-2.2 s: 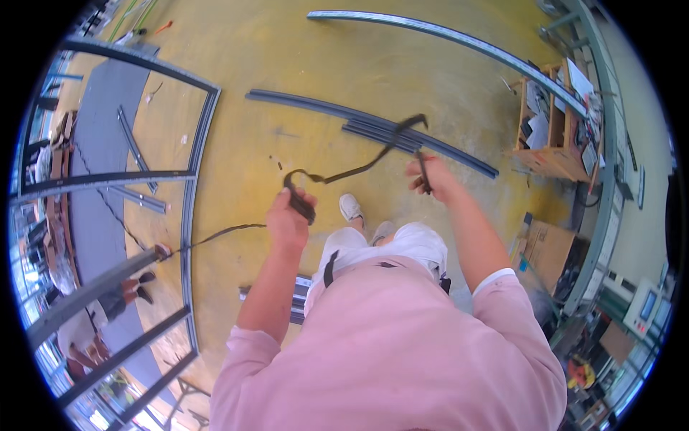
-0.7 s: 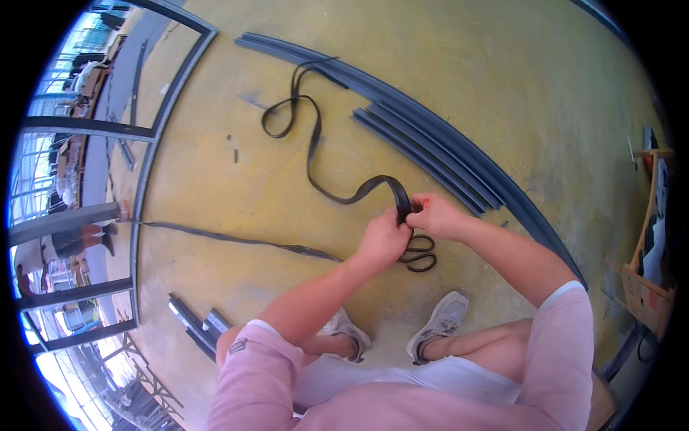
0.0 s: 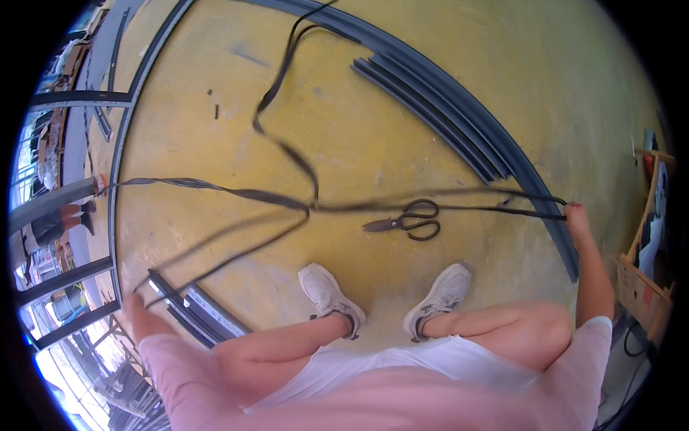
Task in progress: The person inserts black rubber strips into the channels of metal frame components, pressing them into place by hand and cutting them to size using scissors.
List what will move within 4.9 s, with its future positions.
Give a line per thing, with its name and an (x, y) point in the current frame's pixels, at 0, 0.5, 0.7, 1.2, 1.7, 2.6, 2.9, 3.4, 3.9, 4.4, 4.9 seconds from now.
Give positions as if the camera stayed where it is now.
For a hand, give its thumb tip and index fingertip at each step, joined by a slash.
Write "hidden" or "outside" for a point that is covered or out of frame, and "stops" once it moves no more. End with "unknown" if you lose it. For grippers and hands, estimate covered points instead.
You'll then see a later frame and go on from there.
long black rubber strip: (313, 207) (386, 284) (397, 285) (385, 275) (389, 278) (436, 293) (433, 292) (434, 192) (475, 247) (455, 268) (443, 281)
short dark gray metal profile: (425, 115) (425, 115) (425, 115) (425, 115) (425, 115) (425, 115) (412, 109) (319, 60) (319, 31) (280, 28) (239, 47)
left hand: (135, 293)/(133, 294) (151, 296)/(148, 288) (257, 221)/(265, 208) (384, 287)/(377, 282) (163, 277)/(164, 280) (380, 177)/(386, 181) (390, 180)/(395, 182) (324, 85)/(323, 87) (349, 74)/(361, 78) (274, 56)/(321, 55) (248, 47)/(282, 57)
right hand: (567, 211)/(565, 214) (598, 306)/(599, 303) (533, 256)/(527, 238) (393, 283)/(391, 279) (564, 244)/(566, 246) (474, 165)/(474, 157) (446, 155)/(449, 157) (407, 142)/(402, 144) (361, 139)/(367, 132) (327, 130)/(336, 117) (300, 139)/(308, 132)

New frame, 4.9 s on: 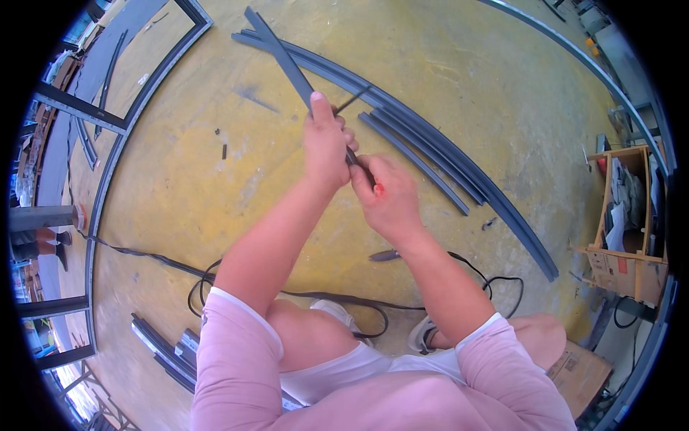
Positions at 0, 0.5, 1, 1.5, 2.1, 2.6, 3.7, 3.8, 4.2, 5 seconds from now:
long black rubber strip: (472, 267) (473, 271) (516, 281) (510, 283) (489, 281) (371, 247) (423, 238) (427, 237) (425, 243) (451, 261)
short dark gray metal profile: (304, 92) (267, 57) (339, 75) (350, 67) (308, 111) (277, 80) (367, 11) (377, 13) (378, 23) (297, 124)
left hand: (314, 93)/(335, 108) (280, 87)/(306, 90) (377, 142)/(377, 132) (374, 142)/(379, 147) (304, 97)/(316, 101) (280, 82)/(318, 77) (358, 95)/(389, 81) (369, 97)/(398, 82) (398, 118)/(391, 95) (302, 123)/(308, 116)
right hand: (355, 176)/(362, 171) (359, 201)/(366, 199) (389, 157)/(401, 146) (376, 161)/(373, 172) (352, 192)/(350, 214) (372, 179)/(361, 197) (385, 84)/(386, 84) (390, 66)/(390, 66) (387, 52)/(386, 54) (413, 259)/(408, 240)

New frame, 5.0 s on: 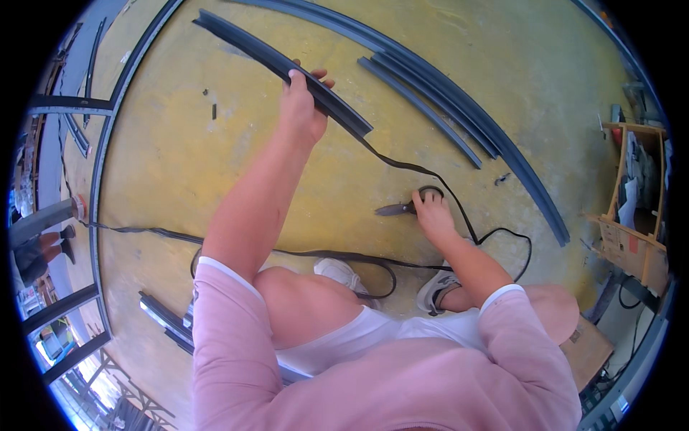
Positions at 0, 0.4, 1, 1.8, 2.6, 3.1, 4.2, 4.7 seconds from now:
black scissors: (411, 207) (388, 195) (386, 153) (377, 192) (384, 217) stops
long black rubber strip: (465, 218) (461, 212) (472, 215) (469, 219) (462, 169) (461, 177) (492, 218) (491, 217)
short dark gray metal profile: (289, 71) (297, 60) (291, 67) (267, 87) (280, 140) (272, 145) stops
short dark gray metal profile: (423, 108) (423, 108) (423, 108) (423, 108) (423, 108) (393, 104) (331, 90) (334, 92)
left hand: (295, 70)/(302, 63) (309, 73)/(304, 60) (308, 78)/(297, 66) (286, 102)/(280, 94) (286, 156)/(280, 151) (349, 151)/(348, 150) (358, 107)/(359, 90) (365, 118)/(365, 101)
right hand: (424, 213)/(419, 194) (381, 210)/(383, 193) (362, 155)/(361, 156) (369, 199)/(381, 193) (420, 140)/(420, 135) (419, 143)/(425, 141) (386, 132)/(387, 124) (376, 136)/(379, 131)

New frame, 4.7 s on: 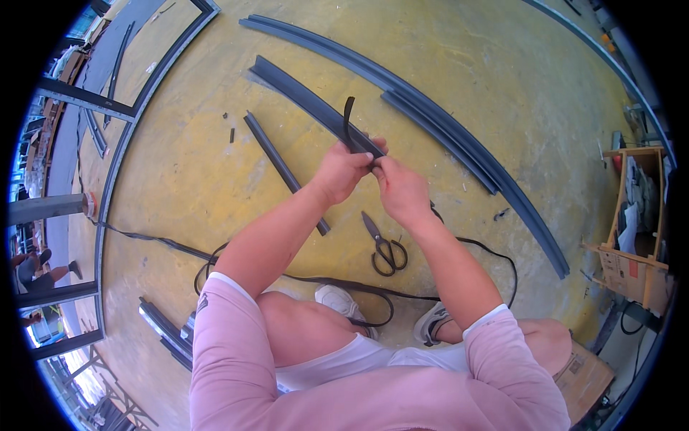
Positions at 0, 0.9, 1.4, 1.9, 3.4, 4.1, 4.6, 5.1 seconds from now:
long black rubber strip: (482, 247) (482, 251) (481, 259) (480, 258) (465, 259) (500, 277) (500, 271) (409, 219)
short dark gray metal profile: (342, 127) (378, 112) (386, 114) (378, 117) (354, 148) (330, 113) (308, 121) (273, 120)
left hand: (369, 153)/(371, 137) (382, 147)/(385, 145) (375, 141)/(373, 137) (377, 143)/(369, 142) (331, 96)/(343, 103) (316, 98)/(337, 109) (271, 89)/(292, 95) (230, 99)/(251, 98)
right hand: (378, 170)/(381, 166) (385, 163)/(389, 171) (387, 151)/(389, 157) (384, 165)/(387, 159) (363, 184)/(367, 200) (338, 141)/(349, 149) (355, 184)/(363, 190) (426, 219)/(427, 229)

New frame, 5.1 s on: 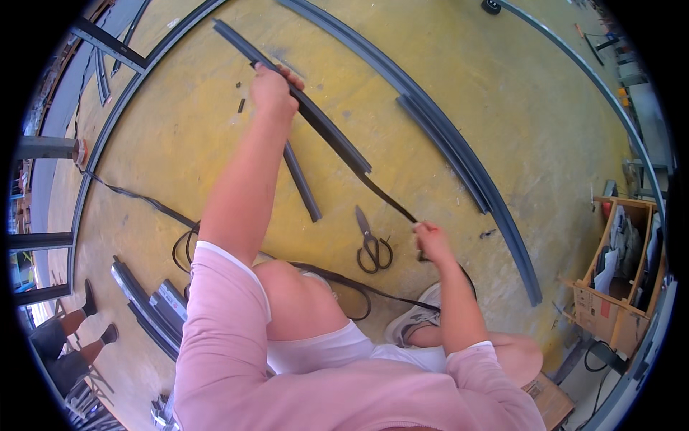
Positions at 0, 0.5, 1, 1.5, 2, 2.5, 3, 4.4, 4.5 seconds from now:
black scissors: (370, 240) (370, 240) (370, 240) (370, 240) (370, 240) (370, 236) (387, 209) (387, 182) (387, 182)
long black rubber strip: (411, 219) (436, 211) (380, 290) (406, 240) (438, 248) (449, 247) (442, 239) stops
short dark gray metal profile: (297, 95) (349, 111) (365, 106) (331, 119) (342, 108) (314, 115) (308, 112) (315, 107) (315, 108)
left hand: (260, 64)/(281, 68) (319, 70)/(338, 79) (363, 105)/(360, 114) (313, 81)/(312, 92) (336, 95)/(344, 100) (304, 112)/(311, 111) (297, 113)/(297, 108) (308, 109)/(306, 103) (309, 108)/(306, 103)
right hand: (421, 224)/(419, 234) (372, 181)/(371, 175) (377, 168)/(380, 175) (380, 202)/(386, 206) (394, 190)/(395, 193) (375, 252)/(380, 239) (375, 216)/(380, 205) (376, 175)/(371, 184) (377, 175)/(372, 184)

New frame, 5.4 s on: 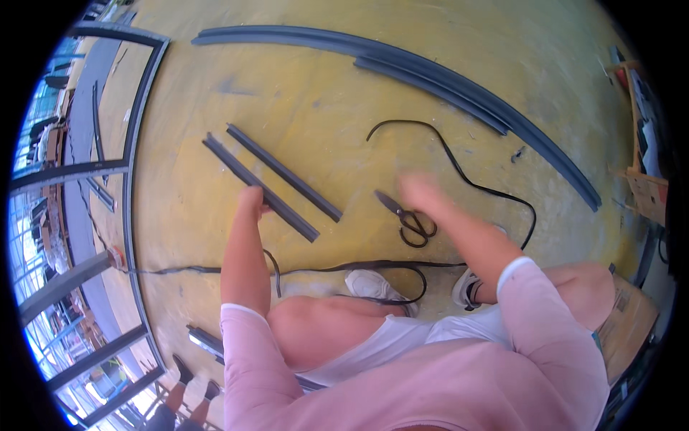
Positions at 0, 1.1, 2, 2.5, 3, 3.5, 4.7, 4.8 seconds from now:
long black rubber strip: (472, 184) (451, 179) (447, 170) (450, 170) (448, 162) (431, 156) (453, 170) (458, 172)
short dark gray metal profile: (259, 189) (277, 192) stops
short dark gray metal profile: (434, 92) (342, 129) (310, 109) (302, 105) (316, 132) (280, 125) (331, 89) (340, 78)
left hand: (263, 186)/(268, 188) (350, 133)/(349, 123) (318, 116)/(321, 108) (327, 117)/(326, 113) (340, 146)/(346, 150) (292, 134)/(296, 132) (302, 107)/(317, 109) (332, 114)/(337, 122)
right hand: (411, 191)/(409, 180) (371, 157)/(371, 166) (356, 164)/(357, 161) (359, 167)/(363, 164) (351, 170)/(348, 163) (398, 211)/(401, 200) (364, 166)/(369, 177) (366, 152)/(371, 164)

